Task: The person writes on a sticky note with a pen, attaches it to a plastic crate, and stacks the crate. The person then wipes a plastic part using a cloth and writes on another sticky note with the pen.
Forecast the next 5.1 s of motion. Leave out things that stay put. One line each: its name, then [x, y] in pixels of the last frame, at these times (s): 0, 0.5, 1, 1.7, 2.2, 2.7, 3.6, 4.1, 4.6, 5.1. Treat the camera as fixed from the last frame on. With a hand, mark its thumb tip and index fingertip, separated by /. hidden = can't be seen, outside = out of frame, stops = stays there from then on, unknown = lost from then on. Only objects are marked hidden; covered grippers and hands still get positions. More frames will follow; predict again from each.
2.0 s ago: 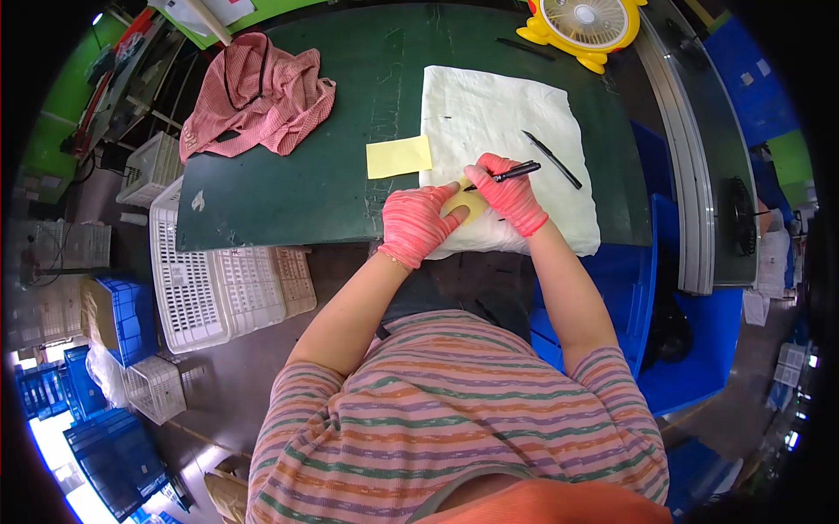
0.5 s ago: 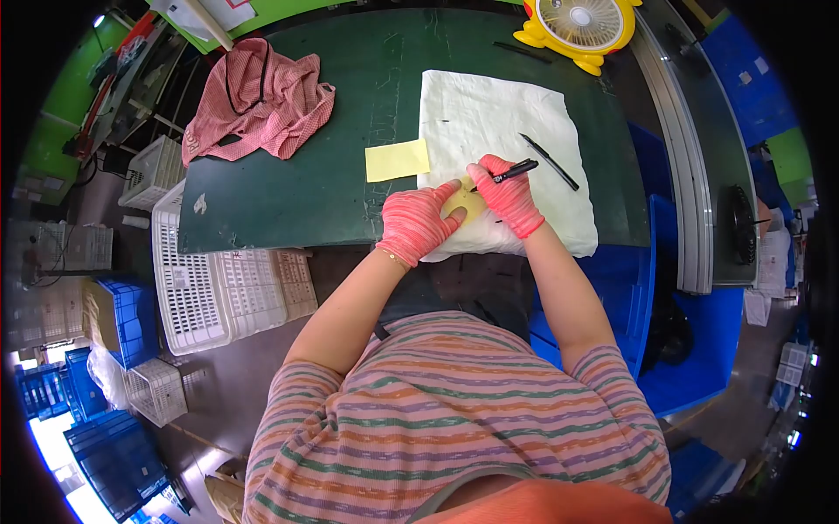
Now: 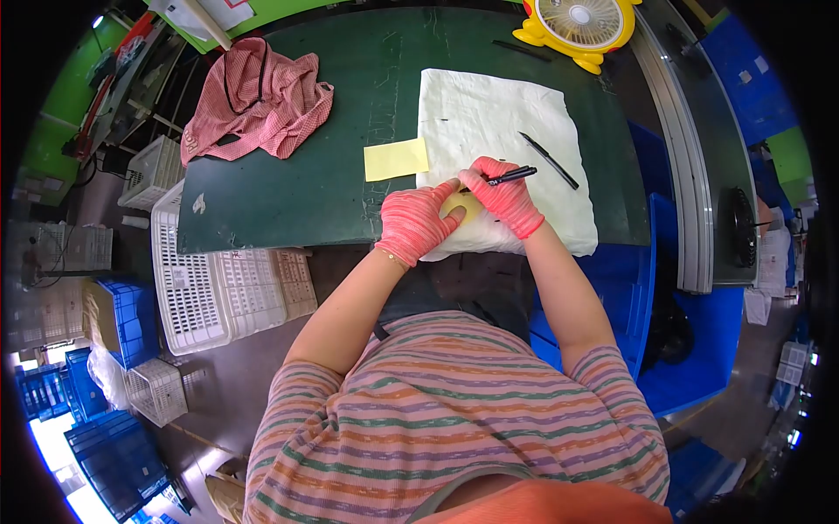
black marker pen: [503, 178] [514, 171] [519, 173] [514, 175] [516, 173] [520, 172] [522, 169] [517, 175] [518, 174] [526, 179]
yellow sticky note: [396, 159] [396, 159] [396, 159] [396, 159] [396, 159] [396, 159] [396, 159] [396, 159] [397, 147] [471, 207]
left hand: [460, 215]/[450, 183] [459, 214]/[448, 183] [459, 215]/[452, 185] [459, 215]/[454, 183] [460, 214]/[454, 183] [460, 215]/[454, 184] [459, 214]/[454, 184] [453, 204]/[436, 166] [412, 158]/[397, 155] [458, 185]/[448, 184]
right hand: [462, 176]/[471, 182] [474, 165]/[484, 178] [478, 171]/[492, 183] [474, 176]/[486, 184] [480, 173]/[491, 182] [481, 170]/[492, 180] [487, 167]/[496, 178] [482, 163]/[484, 169] [483, 163]/[482, 168] [488, 161]/[481, 163]

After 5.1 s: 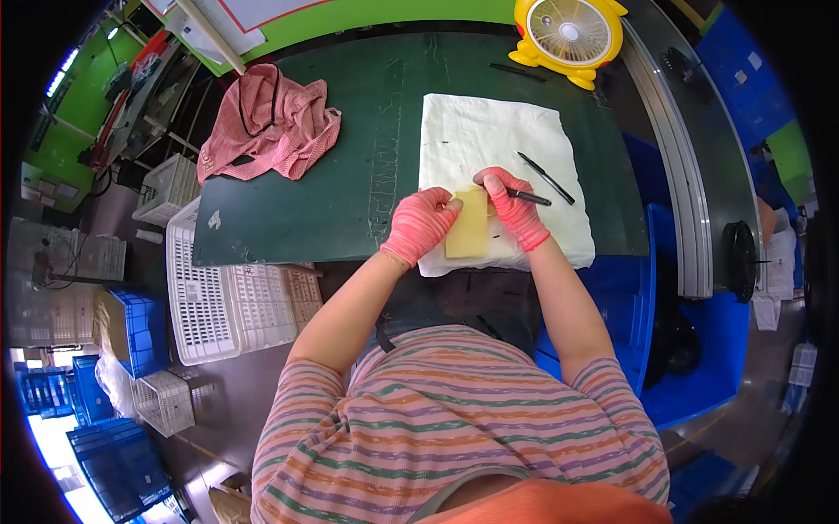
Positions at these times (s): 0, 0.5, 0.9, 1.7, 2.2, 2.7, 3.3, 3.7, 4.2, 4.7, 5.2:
yellow sticky note: [468, 223] [475, 212] [467, 204] stops
left hand: [457, 203]/[448, 203] [467, 216]/[457, 200] [464, 235]/[459, 217] [466, 233]/[454, 211] [466, 233]/[457, 205] [467, 231]/[460, 198] [467, 232]/[458, 201] [475, 225]/[463, 198] [480, 224]/[475, 193] stops
right hand: [483, 179]/[478, 182] [489, 182]/[491, 176] [508, 177]/[502, 174] [477, 185]/[481, 197] [480, 186]/[483, 196] [480, 183]/[486, 193] [483, 183]/[488, 194] [491, 178]/[495, 191] [492, 178]/[497, 192] [495, 176]/[500, 192] [501, 171]/[504, 189]

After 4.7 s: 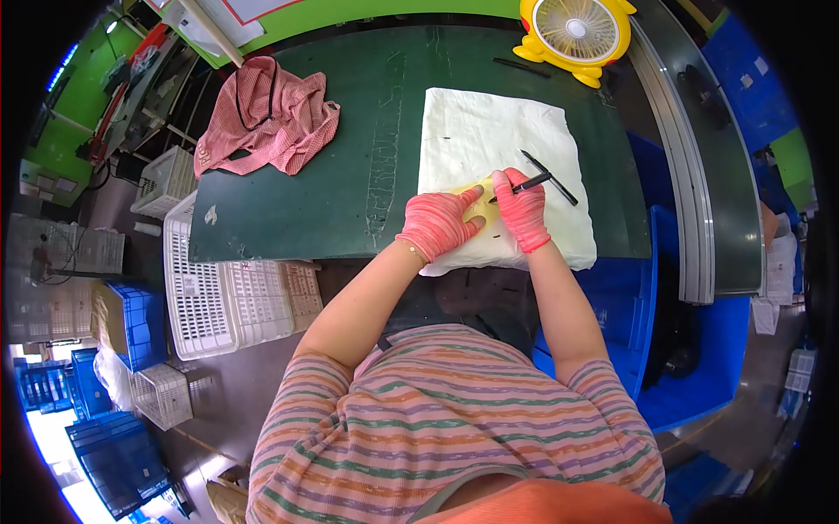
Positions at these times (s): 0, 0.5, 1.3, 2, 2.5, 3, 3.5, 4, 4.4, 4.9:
black marker pen: [523, 186] [528, 187] [531, 192] [537, 183] [533, 189] [530, 189] [533, 189] [527, 190] [528, 189] [540, 192]
left hand: [481, 223]/[475, 191] [480, 224]/[474, 190] [478, 227]/[460, 167] [479, 224]/[472, 192] [477, 222]/[470, 192] [478, 222]/[471, 191] [477, 223]/[470, 192] [477, 223]/[470, 192] [476, 222]/[471, 193] [479, 224]/[468, 172]
right hand: [497, 174]/[502, 191] [503, 169]/[506, 187] [497, 177]/[500, 188] [509, 166]/[507, 180] [501, 175]/[501, 188] [498, 178]/[500, 189] [500, 176]/[501, 187] [495, 179]/[501, 188] [496, 179]/[503, 188] [527, 174]/[515, 186]

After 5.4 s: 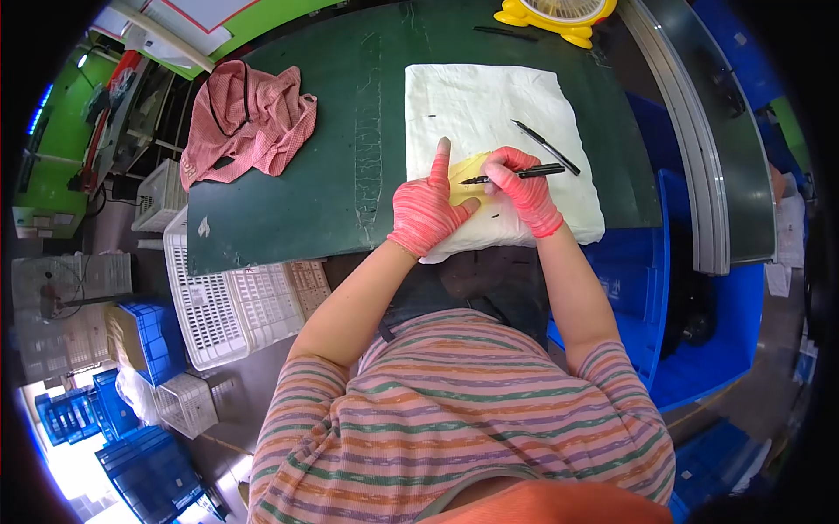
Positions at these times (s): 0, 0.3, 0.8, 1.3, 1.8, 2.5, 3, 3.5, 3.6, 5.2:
black marker pen: [514, 174] [501, 181] [491, 185] [478, 186] [443, 179] [453, 107] [225, 97] [248, 93] [236, 107] [259, 75]
left hand: [471, 210]/[437, 141] [475, 206]/[439, 139] [477, 206]/[447, 151] [472, 199]/[429, 135] [460, 190]/[413, 138] [463, 202]/[417, 135] [455, 203]/[432, 149] [449, 189]/[444, 153] [448, 189]/[443, 153] [246, 123]/[219, 121]
right hand: [487, 170]/[484, 174] [473, 185]/[470, 183] [472, 175]/[466, 192] [452, 178]/[444, 189] [413, 178]/[433, 190] [421, 102]/[446, 122] [218, 105]/[216, 96] [239, 82]/[240, 76] [229, 101]/[231, 94] [250, 59]/[247, 57]

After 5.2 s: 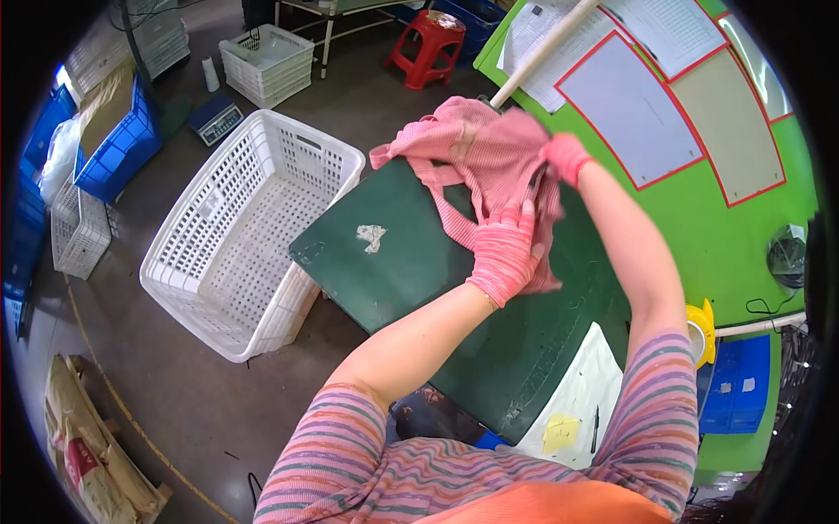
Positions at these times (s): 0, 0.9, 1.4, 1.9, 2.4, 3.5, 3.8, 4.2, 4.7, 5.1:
yellow sticky note: [561, 432] [561, 432] [561, 432] [582, 445] [644, 506] outside outside hidden hidden hidden
pink checkered apron: [482, 168] [517, 142] [538, 163] [538, 163] [538, 163] hidden hidden hidden hidden hidden
left hand: [535, 248]/[524, 207] [523, 259]/[525, 234] [561, 355]/[574, 335] [566, 447]/[587, 418] [646, 502]/[652, 480] outside outside outside unknown
right hand: [551, 166]/[551, 159] [574, 206]/[576, 184] [579, 447]/[592, 429] [584, 455]/[586, 442] outside/[629, 517] outside outside unknown

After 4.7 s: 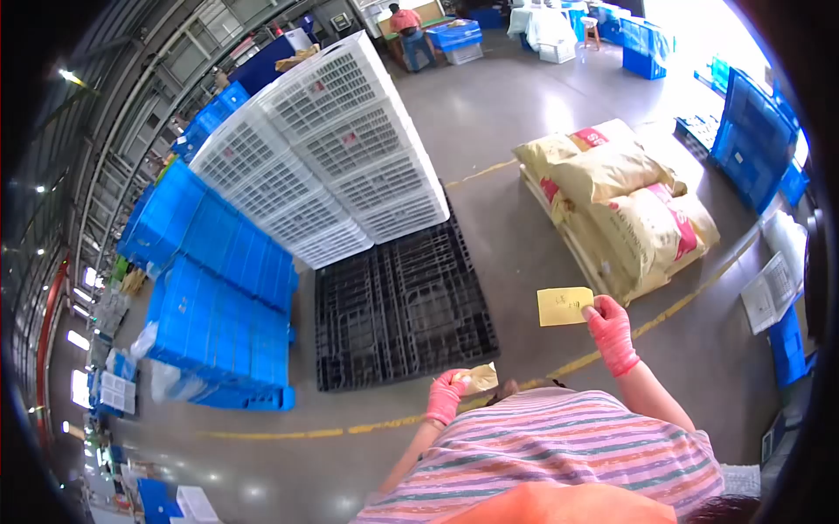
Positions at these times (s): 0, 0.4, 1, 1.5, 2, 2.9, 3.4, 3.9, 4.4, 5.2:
yellow sticky note: [480, 379] [510, 269] [487, 190] [447, 133] [427, 116] [339, 24] [341, 38] [342, 38] [343, 39] [346, 46]
yellow sticky note: [565, 307] [596, 224] [498, 102] [424, 84] [398, 94] [394, 96] [393, 96] hidden hidden hidden
left hand: [467, 379]/[467, 373] [501, 261]/[503, 258] [480, 184]/[479, 185] [441, 130]/[440, 130] [423, 115]/[421, 119] [339, 19]/[329, 21] [338, 34]/[329, 43] [339, 38]/[330, 47] [342, 36]/[331, 39] [341, 44]/[328, 44]
right hand: [583, 310]/[586, 310] [609, 227]/[610, 225] [508, 103]/[510, 105] [432, 85]/[435, 85] [405, 91]/[406, 94] [399, 95]/[396, 95] [392, 95]/[392, 97] [393, 98]/[392, 100] [397, 88]/[393, 89] [406, 93]/[403, 96]

